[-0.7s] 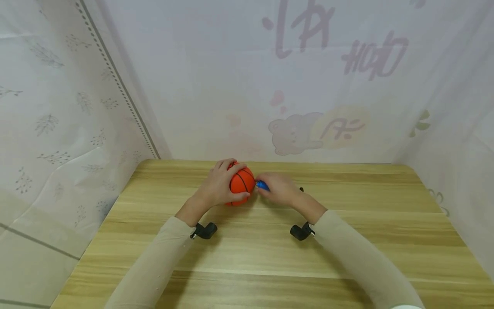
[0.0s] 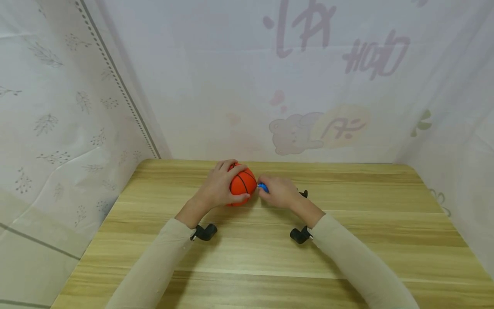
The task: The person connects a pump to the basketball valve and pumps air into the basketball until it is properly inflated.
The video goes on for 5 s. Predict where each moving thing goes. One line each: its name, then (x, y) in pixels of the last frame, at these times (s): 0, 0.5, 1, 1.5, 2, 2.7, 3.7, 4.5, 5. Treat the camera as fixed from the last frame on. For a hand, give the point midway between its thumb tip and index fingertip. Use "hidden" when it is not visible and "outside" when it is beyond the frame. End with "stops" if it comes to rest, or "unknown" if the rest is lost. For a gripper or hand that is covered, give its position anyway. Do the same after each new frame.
blue hand pump with black handle: (281, 190) (283, 190) (282, 189) (283, 189) (284, 190) (285, 190) (287, 192) (287, 192) (319, 187)
right hand: (253, 190) (256, 192) (257, 192) (257, 192) (258, 193) (260, 193) (263, 195) (262, 195) (292, 187)

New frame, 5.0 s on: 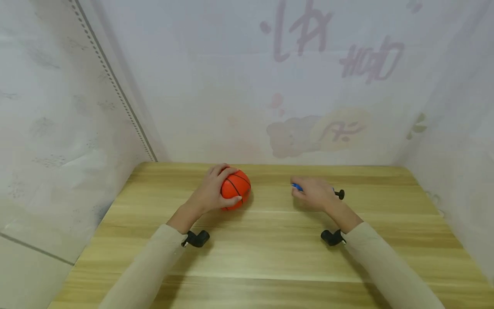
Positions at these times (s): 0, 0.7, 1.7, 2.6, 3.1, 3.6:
small orange basketball: (233, 188) (232, 187) (234, 187) (238, 184) (242, 183) hidden
blue hand pump with black handle: (316, 190) (333, 189) (328, 192) (328, 191) (327, 191) hidden
right hand: (290, 189) (307, 189) (304, 194) stops

